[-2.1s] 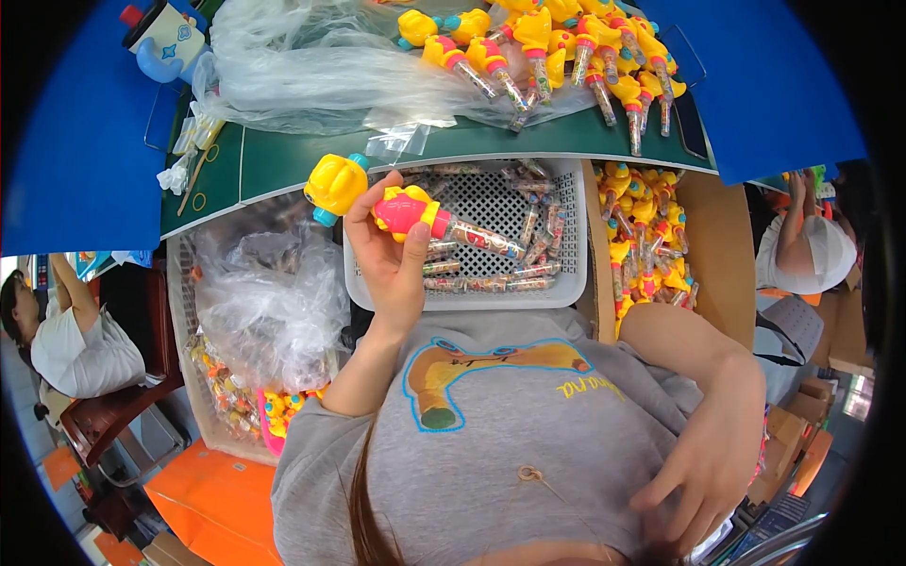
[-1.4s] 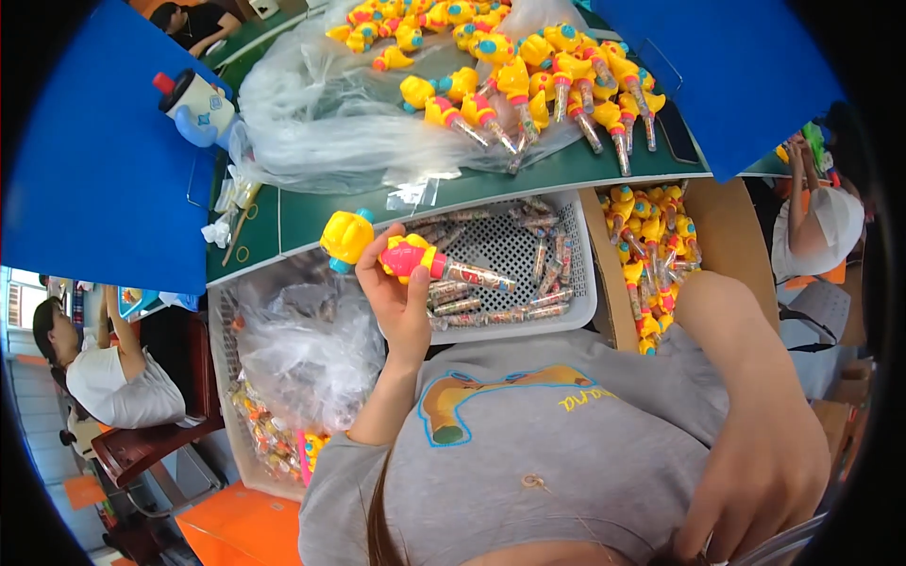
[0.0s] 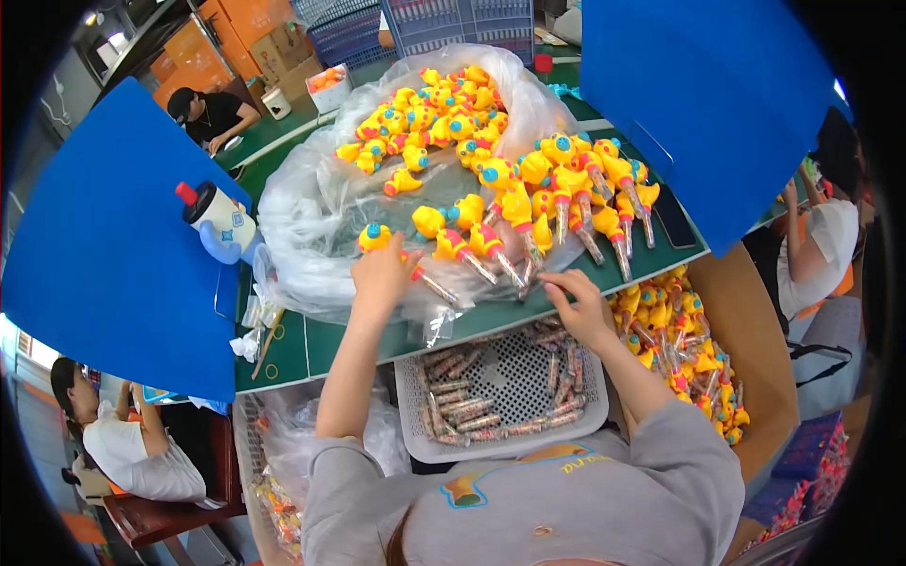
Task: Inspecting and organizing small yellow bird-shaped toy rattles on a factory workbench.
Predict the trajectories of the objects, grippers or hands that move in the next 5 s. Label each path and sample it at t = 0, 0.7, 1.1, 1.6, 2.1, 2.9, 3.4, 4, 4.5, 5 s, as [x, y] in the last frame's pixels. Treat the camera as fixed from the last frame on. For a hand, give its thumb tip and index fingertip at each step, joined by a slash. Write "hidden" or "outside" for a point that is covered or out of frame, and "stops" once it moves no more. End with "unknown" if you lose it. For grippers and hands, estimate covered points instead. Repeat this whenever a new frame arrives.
yellow toy rattle with candy tube: [401, 259] [395, 240] stops
yellow bird-shaped toy rattle: [403, 181] [406, 171] [353, 270] [405, 394] [436, 390] [441, 391] [442, 392] [455, 397] [537, 351] [539, 357]
clear candy tube: hidden hidden hidden [474, 396] [490, 400] [503, 398] [500, 411] [492, 421] [520, 397] [516, 413]
left hand: [421, 258]/[397, 236] [425, 184]/[413, 172] [317, 256]/[354, 236] [375, 403]/[394, 372] [406, 387]/[425, 367] [429, 386]/[426, 369] [434, 383]/[431, 367] [463, 388]/[458, 368] [444, 340]/[438, 315] [454, 341]/[452, 329]
right hand: [550, 285]/[544, 275] [574, 335]/[568, 325] [506, 409]/[503, 402] [478, 408]/[471, 393] [495, 416]/[485, 388] [508, 394]/[510, 394] [493, 420]/[487, 420] [494, 421]/[486, 407] [540, 369]/[542, 333] [548, 372]/[541, 334]

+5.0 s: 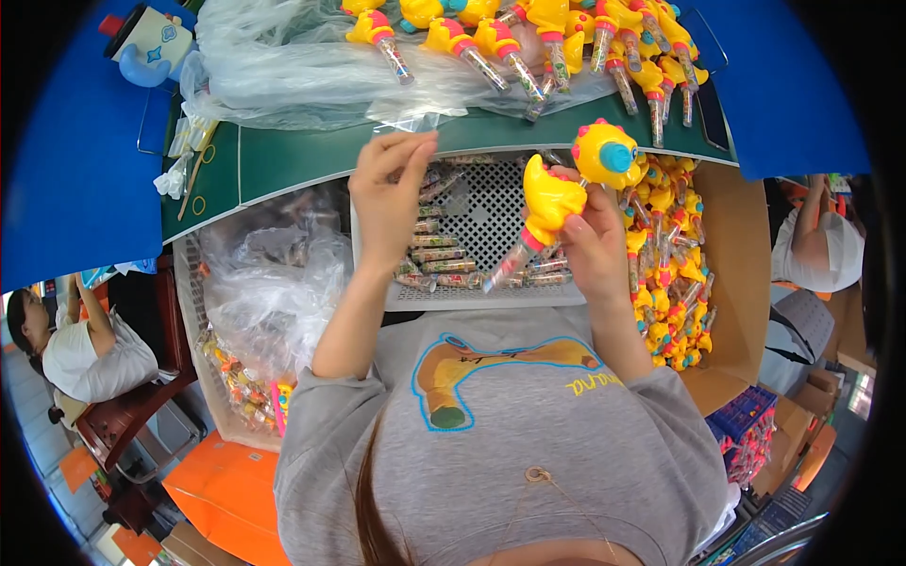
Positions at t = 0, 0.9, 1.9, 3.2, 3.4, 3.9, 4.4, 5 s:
yellow bird-shaped toy rattle: [552, 198] [592, 226] [621, 145] [563, 174] [529, 198] [565, 190] [673, 186] hidden
clear candy tube: [508, 266] [564, 308] [536, 199] [517, 240] [499, 268] [544, 233] [651, 203] hidden
small clear plastic sleeve: [419, 134] [488, 207] [489, 221] [514, 244] [500, 266] [545, 231] [655, 202] hidden
left hand: [434, 155]/[434, 138] [488, 211]/[471, 194] [497, 235]/[474, 205] [501, 198]/[502, 173] [490, 182]/[505, 167] [544, 243]/[539, 243] [518, 223]/[521, 202] [470, 183]/[466, 167]
right hand: [563, 221]/[556, 169] [631, 239]/[583, 170] [646, 163]/[635, 123] [572, 194]/[570, 151] [546, 214]/[541, 171] [564, 223]/[581, 181] [681, 187]/[676, 182] [527, 67]/[547, 50]

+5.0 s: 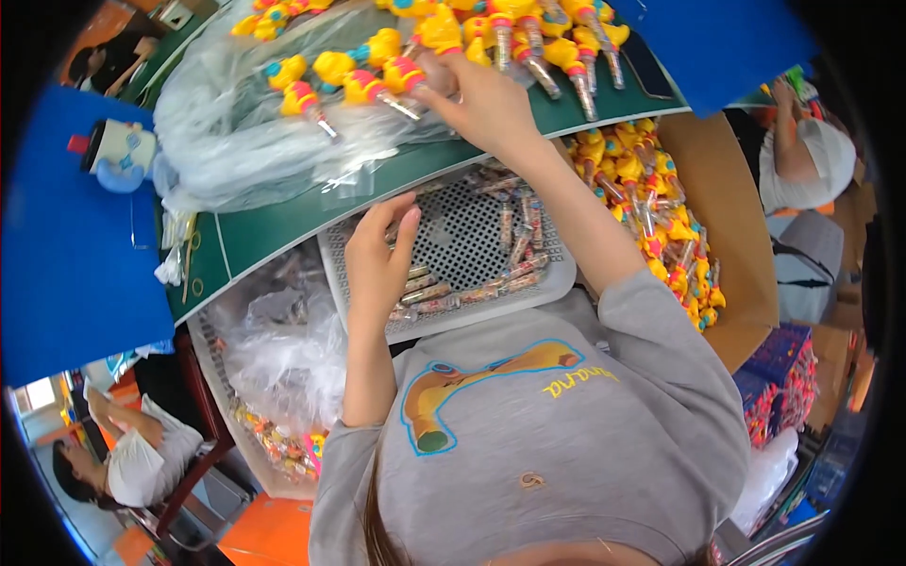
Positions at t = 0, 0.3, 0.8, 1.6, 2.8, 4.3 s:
yellow toy rattle with candy tube: [402, 75] [401, 68] [473, 104] [495, 147] [487, 179] [476, 198]
small clear plastic sleeve: hidden [362, 178] [368, 181] [461, 227] [457, 244] [451, 265]
left hand: [413, 215]/[408, 201] [379, 201]/[358, 172] [373, 208]/[364, 186] [440, 236]/[445, 226] [449, 261]/[450, 255] [445, 274]/[445, 269]
right hand: [435, 92]/[451, 68] [429, 77]/[441, 60] [492, 161]/[499, 110] [457, 209]/[470, 156] [464, 244]/[470, 181] [459, 261]/[460, 196]

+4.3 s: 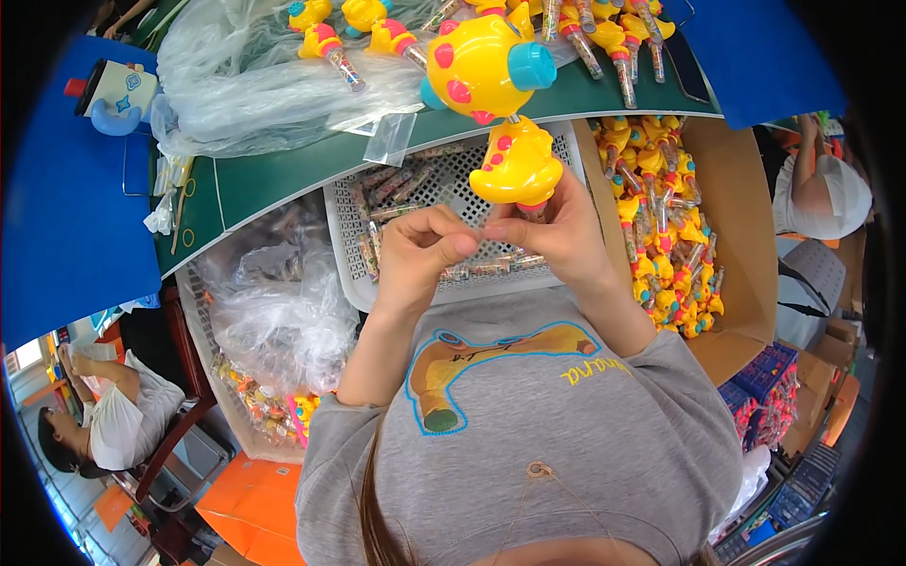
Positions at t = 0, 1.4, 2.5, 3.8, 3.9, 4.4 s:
yellow toy rattle with candy tube: [517, 166] [537, 156] [616, 138] [590, 138] [562, 140] [501, 161]
left hand: [469, 244]/[468, 237] [474, 236]/[482, 225] [468, 245]/[455, 241] [474, 250]/[464, 234] [484, 254]/[475, 224] [472, 236]/[489, 221]
right hand: [489, 232]/[495, 161] [499, 220]/[511, 156] [580, 181]/[526, 120] [545, 193]/[511, 127] [513, 195]/[490, 137] [483, 206]/[490, 111]

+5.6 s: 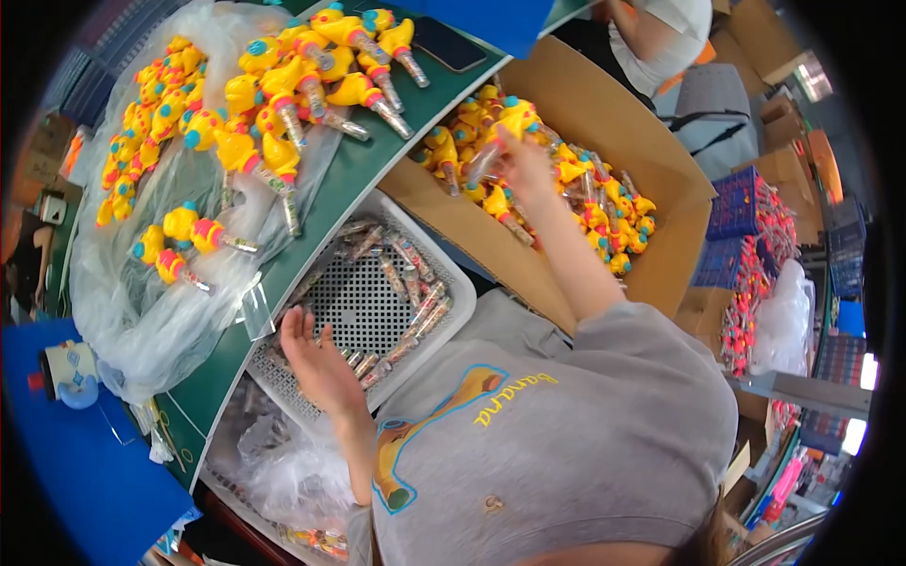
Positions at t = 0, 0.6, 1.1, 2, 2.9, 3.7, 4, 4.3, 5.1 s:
yellow toy rattle with candy tube: [238, 153] [238, 153] [252, 132] [258, 273] [304, 290] [267, 255] [262, 273] [277, 248] [293, 312]
small clear plastic sleeve: hidden [253, 315] [253, 309] [207, 358] [299, 360] [314, 349] [315, 350] [303, 354] [426, 210]
left hand: [285, 339]/[290, 309] [304, 327]/[280, 317] [267, 317]/[260, 318] [202, 352]/[197, 345] [301, 360]/[293, 349] [336, 347]/[321, 354] [342, 348]/[322, 352] [343, 351]/[323, 332] [332, 332]/[305, 322]
right hand: [500, 130]/[503, 130] [269, 190]/[274, 158] [280, 181]/[272, 145] [276, 317]/[254, 280] [314, 354]/[301, 323] [307, 273]/[256, 284] [286, 309]/[254, 302] [286, 316]/[260, 308] [305, 334]/[279, 288]

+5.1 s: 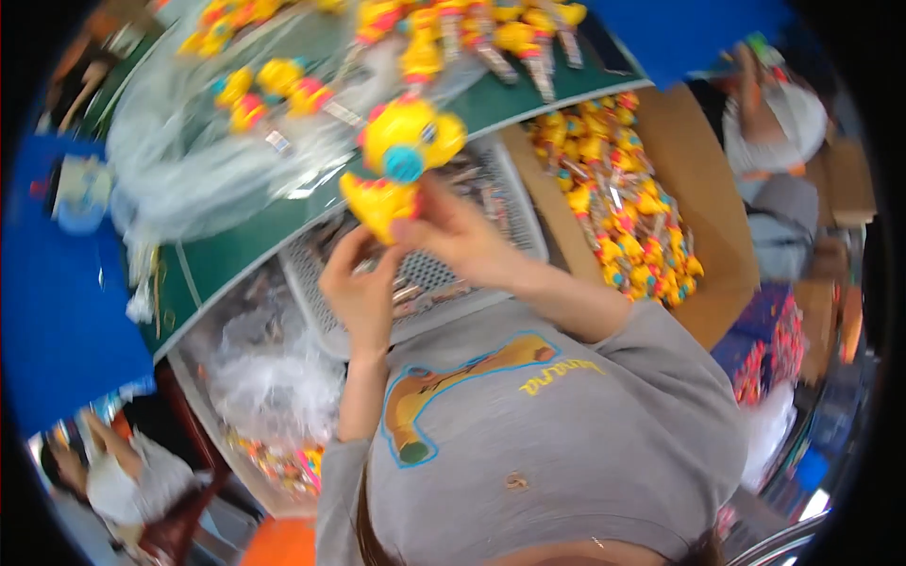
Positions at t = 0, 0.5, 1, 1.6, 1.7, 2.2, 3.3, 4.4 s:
yellow toy rattle with candy tube: [382, 204] [619, 148] hidden hidden hidden hidden hidden hidden
yellow toy rattle with candy tube: outside outside outside outside outside [374, 5] [464, 83] [400, 168]
small clear plastic sleeve: [541, 173] [580, 155] hidden hidden hidden hidden hidden hidden
small clear plastic sleeve: [325, 197] [325, 197] [325, 197] [325, 197] [325, 197] [326, 184] [384, 237] [383, 242]
left hand: [405, 244]/[380, 223] [431, 246]/[407, 205] [411, 239]/[398, 216] [345, 233]/[332, 219] [345, 214]/[326, 194] [333, 195]/[325, 194] [379, 242]/[355, 220] [403, 250]/[383, 210]
right hand: [399, 228]/[383, 172] [618, 150]/[613, 141] [495, 71]/[506, 58] [447, 18]/[471, 4] outside [471, 33]/[448, 23] [469, 109]/[422, 110] [383, 216]/[383, 136]

